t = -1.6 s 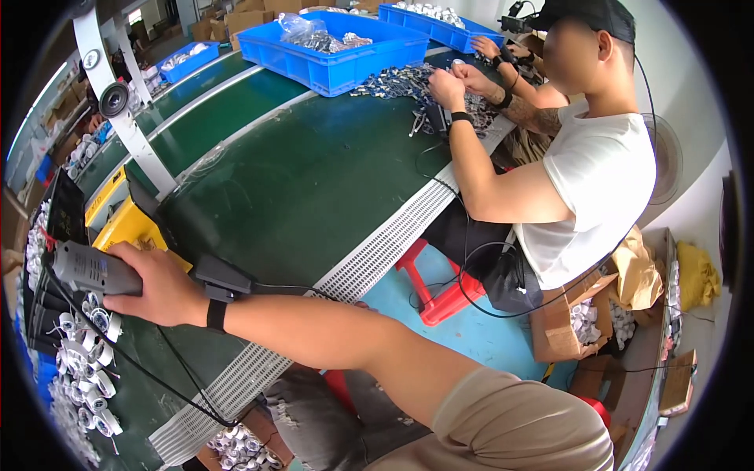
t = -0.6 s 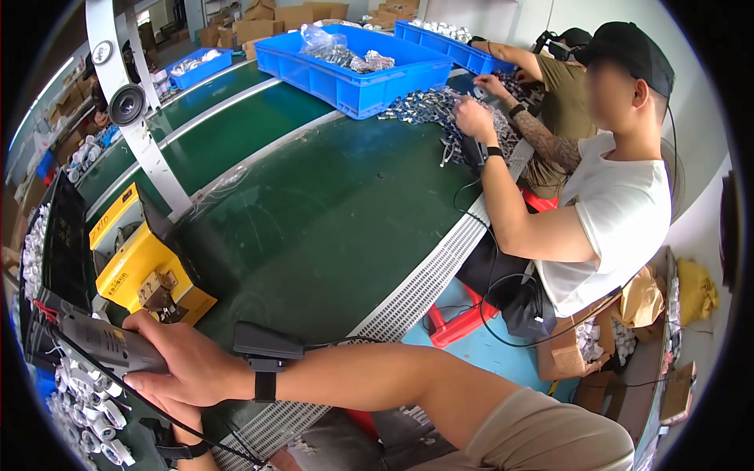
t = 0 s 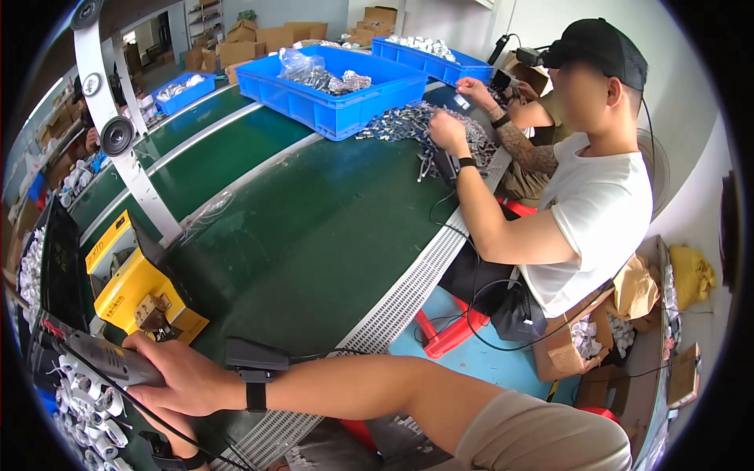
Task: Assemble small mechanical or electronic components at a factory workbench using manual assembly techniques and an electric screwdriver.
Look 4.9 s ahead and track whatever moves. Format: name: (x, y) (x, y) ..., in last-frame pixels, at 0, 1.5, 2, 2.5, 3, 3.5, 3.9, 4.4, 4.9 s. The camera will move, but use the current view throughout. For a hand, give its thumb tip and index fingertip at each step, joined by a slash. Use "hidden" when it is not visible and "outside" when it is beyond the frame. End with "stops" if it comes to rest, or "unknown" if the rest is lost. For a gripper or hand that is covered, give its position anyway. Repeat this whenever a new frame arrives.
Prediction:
gray electric screwdriver: (113, 360) (119, 354) (117, 356) (112, 346) (95, 346) stops
white round housing with wired circuit board: hidden hidden hidden (320, 157) (320, 157) (312, 156) (201, 302) (182, 366) (177, 368)
left hand: (131, 384)/(131, 363) (143, 374)/(145, 352) (154, 371)/(149, 354) (144, 365)/(142, 351) (139, 376)/(121, 357) (135, 397)/(118, 380) (176, 359)/(229, 358) (162, 357)/(197, 346) (169, 362)/(181, 334)
right hand: (139, 394)/(130, 348) (146, 377)/(140, 353) (142, 382)/(133, 347) (145, 376)/(122, 313) (328, 147)/(364, 122) (304, 173)/(325, 140) (232, 321)/(187, 273) (211, 363)/(184, 328) (207, 351)/(210, 350)

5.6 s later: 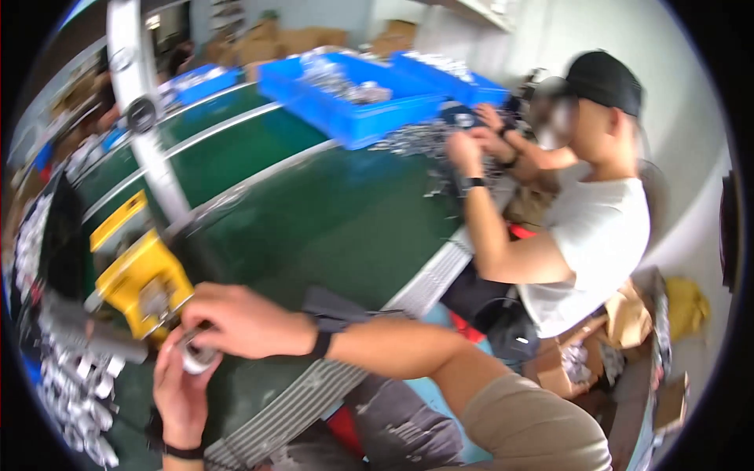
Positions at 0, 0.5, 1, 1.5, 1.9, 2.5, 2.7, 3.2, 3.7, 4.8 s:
gray electric screwdriver: (92, 331) (92, 331) (92, 331) (92, 331) (92, 331) (92, 331) (92, 331) (92, 331) (111, 243) (145, 226)
white round housing with wired circuit board: (198, 352) (186, 347) (190, 346) (176, 360) (183, 357) (190, 356) (191, 359) (207, 356) (202, 356) (194, 355)
left hand: (171, 350)/(180, 327) (159, 353)/(153, 323) (178, 351)/(179, 303) (176, 350)/(179, 306) (168, 374)/(154, 316) (207, 347)/(196, 311) (206, 348)/(200, 313) (220, 345)/(221, 317) (222, 333)/(231, 313) (217, 333)/(223, 315)
right hand: (201, 343)/(201, 326) (200, 337)/(193, 326) (208, 340)/(198, 327) (209, 352)/(196, 338) (195, 365)/(179, 344) (211, 339)/(197, 324) (212, 339)/(199, 325) (198, 326)/(187, 301) (133, 305)/(127, 232) (135, 260)/(142, 220)

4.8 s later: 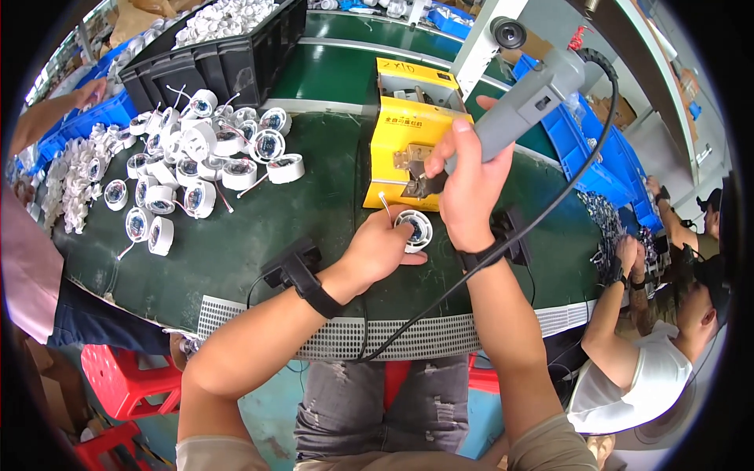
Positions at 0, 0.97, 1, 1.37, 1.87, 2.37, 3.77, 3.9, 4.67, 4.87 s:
gray electric screwdriver: (512, 118) (498, 140) (500, 140) (493, 149) (348, 131) stops
white round housing with wired circuit board: (411, 231) (410, 230) (411, 230) (394, 237) hidden hidden hidden hidden hidden hidden
white round housing with wired circuit board: hidden (568, 191) (568, 191) (568, 191) (564, 184) (557, 184) (425, 236) (431, 235) (407, 250) (404, 248)
left hand: (413, 226)/(420, 216) (412, 225)/(419, 215) (411, 225)/(419, 215) (388, 227)/(397, 222) (209, 131)/(187, 105) (282, 157)/(252, 139) (398, 257)/(406, 201) (400, 254)/(409, 202) (380, 208)/(408, 235) (375, 204)/(408, 237)
right hand: (459, 122)/(475, 100) (443, 163)/(458, 133) (442, 163)/(456, 133) (445, 180)/(459, 138) (550, 181)/(569, 180) (541, 188)/(555, 188) (431, 230)/(412, 236) (438, 224)/(420, 238) (432, 268)/(440, 263) (427, 264)/(438, 261)

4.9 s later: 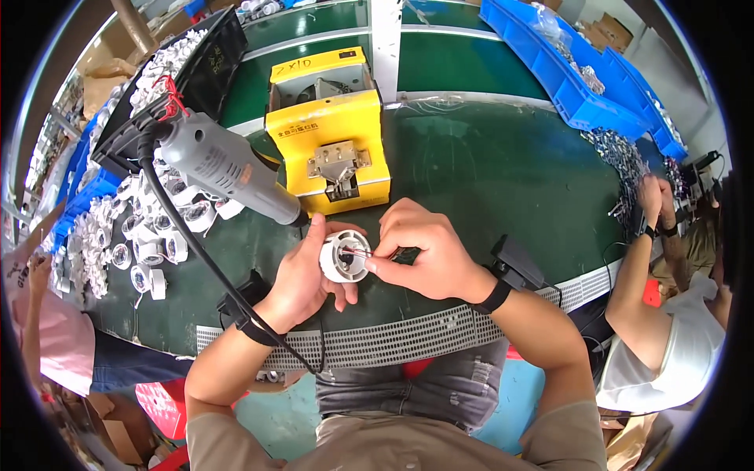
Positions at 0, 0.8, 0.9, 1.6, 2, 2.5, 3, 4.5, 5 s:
gray electric screwdriver: (231, 168) (231, 168) (231, 168) (231, 168) (231, 168) (231, 168) (267, 123) (398, 106) (389, 126)
white round housing with wired circuit board: (345, 256) (343, 241) (347, 244) (356, 254) (357, 262) (368, 256) hidden (351, 232) (351, 233)
left hand: (313, 215)/(361, 237) (317, 223)/(351, 209) (318, 223)/(349, 206) (343, 238)/(365, 204) (340, 258)/(347, 197) (369, 258)/(374, 207) (359, 236)/(371, 214) (352, 225)/(364, 208) (352, 225)/(363, 207)
right hand: (376, 266)/(387, 262) (389, 243)/(382, 223) (386, 247)/(383, 232) (370, 260)/(372, 241) (369, 264)/(370, 224) (382, 238)/(373, 219) (264, 176)/(292, 102) (355, 129)/(369, 94) (348, 155)/(359, 115)

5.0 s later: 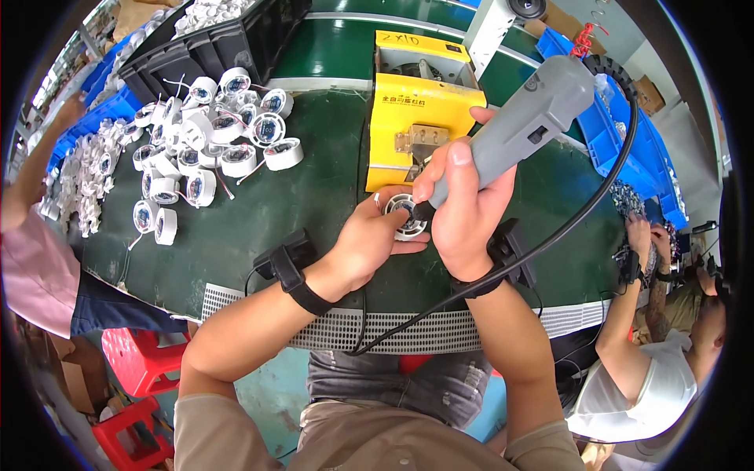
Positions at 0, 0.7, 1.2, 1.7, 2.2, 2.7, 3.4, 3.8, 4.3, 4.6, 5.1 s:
gray electric screwdriver: (512, 132) (504, 128) (503, 128) (503, 129) (493, 134) (450, 129) (427, 125) (432, 120) (475, 119) (477, 125) (416, 126)
white round housing with wired circuit board: (405, 217) (406, 216) (406, 215) (406, 214) (239, 79) hidden hidden hidden hidden hidden hidden
pile of white round housings: (210, 144) (210, 144) (210, 144) (210, 144) (210, 144) (200, 140) (178, 146) (173, 150) (182, 154) stops
left hand: (407, 210)/(417, 195) (406, 208)/(416, 194) (407, 208)/(416, 193) (409, 206)/(417, 195) (253, 124)/(242, 80) (288, 141)/(273, 108) (279, 119)/(272, 90) (270, 142)/(263, 131) (340, 159)/(338, 156) (350, 174)/(344, 189) (370, 203)/(366, 205)

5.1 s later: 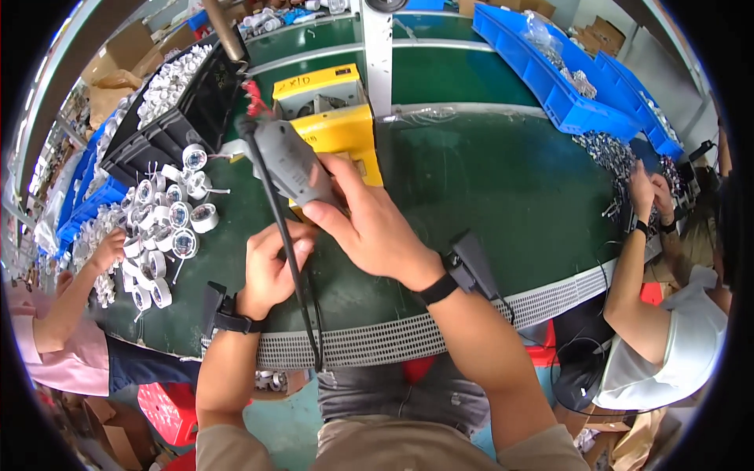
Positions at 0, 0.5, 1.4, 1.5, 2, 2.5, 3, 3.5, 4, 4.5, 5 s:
gray electric screwdriver: (295, 167) (250, 181) (261, 175) (261, 175) (258, 173) (263, 170) (270, 169) (263, 174) (254, 180) (247, 182) (254, 177)
left hand: (307, 237)/(307, 238) (296, 250)/(310, 252) (302, 236)/(310, 258) (301, 236)/(309, 256) (300, 237)/(306, 261) (305, 237)/(309, 262) (306, 237)/(308, 261) (265, 218)/(289, 241) (261, 219)/(290, 236) (259, 215)/(286, 230) (265, 211)/(289, 234)
right hand: (313, 205)/(317, 158) (318, 227)/(309, 170) (318, 236)/(309, 208) (318, 235)/(310, 207) (315, 238)/(306, 211) (320, 235)/(312, 209) (322, 237)/(316, 208) (310, 243)/(307, 217) (307, 241)/(305, 216) (305, 241)/(300, 219) (307, 241)/(305, 214)

